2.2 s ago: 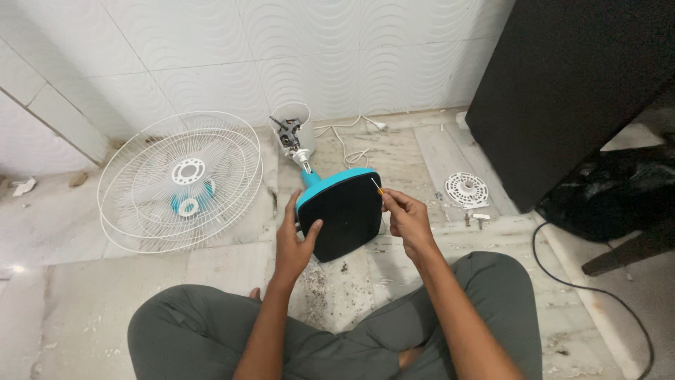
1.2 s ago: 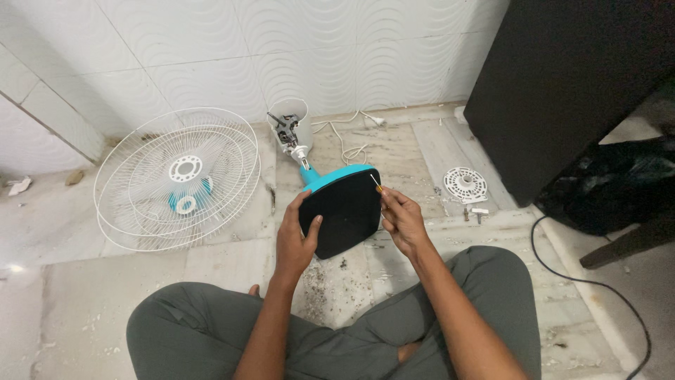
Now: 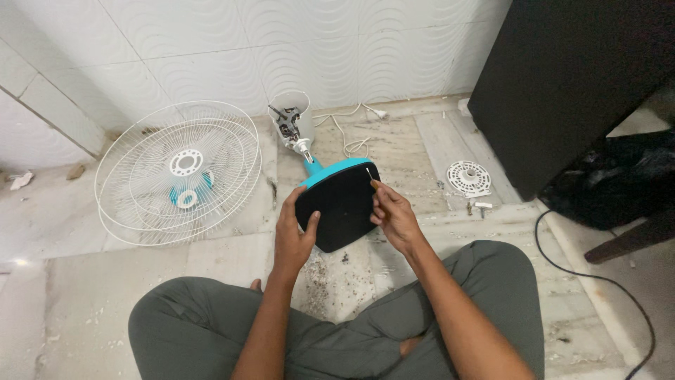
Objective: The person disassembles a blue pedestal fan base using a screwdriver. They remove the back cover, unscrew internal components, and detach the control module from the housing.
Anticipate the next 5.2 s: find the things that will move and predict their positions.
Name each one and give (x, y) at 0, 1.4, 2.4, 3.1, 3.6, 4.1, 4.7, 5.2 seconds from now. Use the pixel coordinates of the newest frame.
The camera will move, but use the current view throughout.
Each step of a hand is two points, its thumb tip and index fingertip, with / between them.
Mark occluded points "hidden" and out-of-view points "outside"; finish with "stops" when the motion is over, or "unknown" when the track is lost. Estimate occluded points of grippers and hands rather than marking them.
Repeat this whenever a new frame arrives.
blue fan base with neck and motor: (326, 176) (317, 185) (354, 195) (356, 195) (331, 195) (337, 186) stops
black base cover plate: (340, 207) (347, 211) (389, 188) (395, 176) (387, 171) (423, 152) (407, 140) (401, 143)
yellow-handled screwdriver: (374, 183) (379, 192) (414, 179) (390, 206) (420, 187) (459, 164) (436, 168) (433, 166)
left hand: (318, 210)/(302, 182) (367, 196)/(363, 165) (375, 202)/(364, 160) (359, 196)/(364, 160) (310, 201)/(305, 172) (322, 195)/(319, 180) (317, 193)/(318, 181) (317, 190)/(317, 178)
right hand: (381, 190)/(371, 183) (381, 193)/(373, 184) (418, 181)/(410, 182) (378, 208)/(392, 195) (414, 180)/(418, 172) (448, 160)/(450, 167) (430, 159)/(427, 160) (421, 168)/(422, 161)

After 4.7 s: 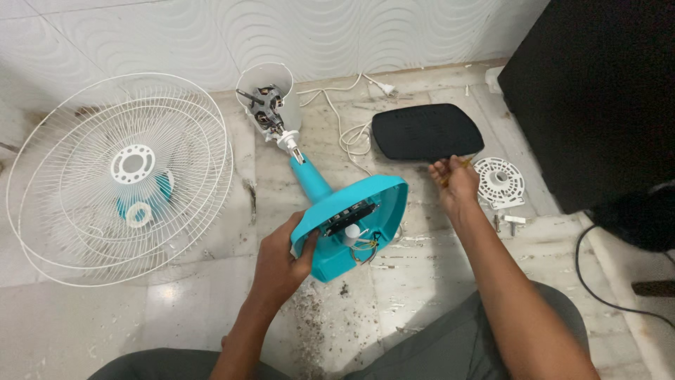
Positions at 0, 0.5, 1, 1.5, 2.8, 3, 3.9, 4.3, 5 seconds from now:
blue fan base with neck and motor: (344, 215) (342, 220) (342, 228) (341, 235) stops
yellow-handled screwdriver: (460, 169) (457, 169) (417, 207) (338, 259) (332, 267) (336, 283) (331, 262) (335, 269) (333, 269)
left hand: (315, 233)/(315, 214) (315, 231)/(314, 213) (324, 247)/(310, 215) (315, 247)/(305, 219) (311, 250)/(302, 224) stops
right hand: (454, 157)/(449, 158) (443, 170)/(444, 160) (424, 207)/(415, 211) (344, 271)/(339, 264) (339, 276)/(330, 270) (344, 275)/(321, 280) (331, 273)/(323, 270) (330, 276)/(331, 264) (339, 281)/(326, 273)

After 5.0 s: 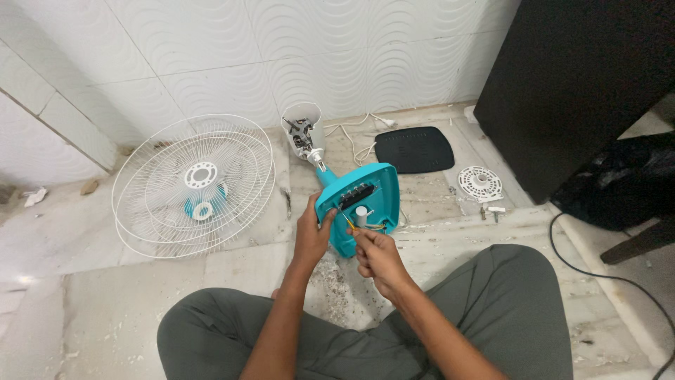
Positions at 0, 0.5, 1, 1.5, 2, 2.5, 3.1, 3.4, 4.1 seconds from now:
right hand: (357, 234)/(347, 233) (354, 238)/(358, 223) (362, 239)/(361, 225) (369, 233)/(349, 240) (362, 235)/(356, 229) (364, 238)/(346, 239) (358, 237)/(356, 227) (364, 238)/(348, 240) (356, 240)/(353, 229)

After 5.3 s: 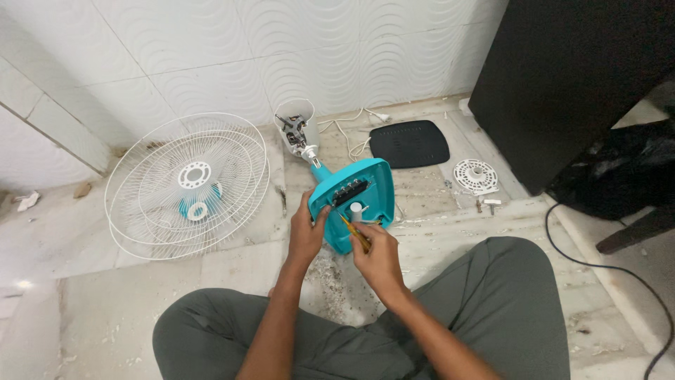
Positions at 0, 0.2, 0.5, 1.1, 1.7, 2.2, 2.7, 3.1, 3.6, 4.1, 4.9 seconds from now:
left hand: (328, 206)/(320, 189) (329, 206)/(321, 189) (330, 206)/(323, 188) (328, 206)/(321, 190) (330, 206)/(322, 190) (329, 206)/(322, 190) (330, 206)/(322, 189) (329, 206)/(321, 190) (329, 206)/(321, 189) (329, 207)/(322, 190) (319, 218)/(317, 225)
right hand: (352, 236)/(354, 222) (350, 235)/(353, 220) (355, 235)/(351, 228) (349, 234)/(352, 215) (352, 236)/(351, 220) (357, 221)/(347, 235) (357, 233)/(355, 218) (356, 222)/(342, 231) (354, 231)/(352, 215) (355, 227)/(354, 217) (357, 221)/(356, 218)

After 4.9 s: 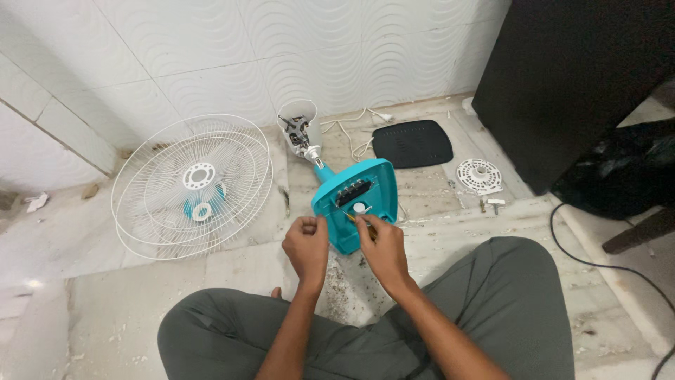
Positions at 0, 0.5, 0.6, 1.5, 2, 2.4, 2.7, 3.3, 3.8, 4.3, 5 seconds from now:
yellow-handled screwdriver: (360, 223) (352, 218) (351, 217) (349, 219) (347, 218) (347, 218) (347, 220) (355, 225) (377, 221) (369, 216) (468, 187)
left hand: (320, 217)/(318, 224) (329, 212)/(339, 206) (328, 213)/(338, 207) (327, 211)/(335, 211) (328, 208)/(339, 206) (330, 209)/(338, 207) (328, 209)/(338, 206) (329, 209)/(337, 206) (345, 211)/(355, 206) (353, 217)/(361, 215) (366, 218)/(369, 216)
right hand: (358, 219)/(357, 216) (354, 223)/(355, 213) (352, 225)/(351, 212) (351, 226)/(350, 215) (356, 229)/(347, 221) (351, 222)/(351, 216) (349, 230)/(344, 221) (359, 235)/(355, 217) (363, 224)/(364, 210) (363, 217)/(358, 207) (465, 197)/(471, 192)

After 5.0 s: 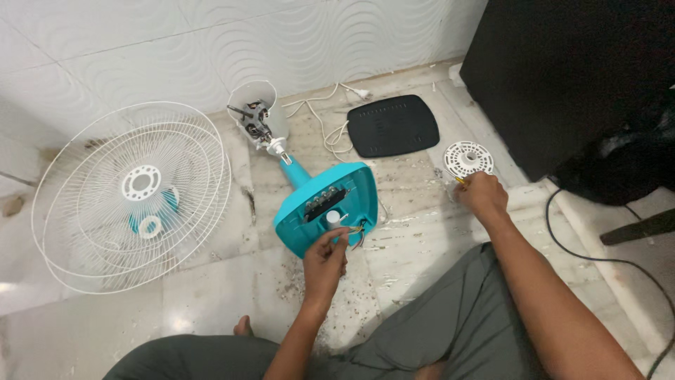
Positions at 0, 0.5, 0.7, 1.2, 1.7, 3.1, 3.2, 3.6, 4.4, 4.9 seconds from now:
yellow-handled screwdriver: (461, 180) (466, 182) (470, 176) (377, 196) (362, 207) (362, 212) (359, 208) (361, 209) (376, 218) (367, 217)
left hand: (346, 237)/(349, 231) (350, 238)/(354, 232) (353, 240)/(354, 233) (344, 211)/(332, 157) (335, 207)/(325, 162) stops
right hand: (458, 192)/(464, 186) (460, 193)/(464, 185) (461, 183)/(473, 174) (383, 204)/(380, 203) (367, 213)/(367, 212) (360, 216)/(365, 215) (364, 211)/(359, 213) (369, 210)/(354, 212) (379, 208)/(355, 213) (372, 215)/(354, 215)

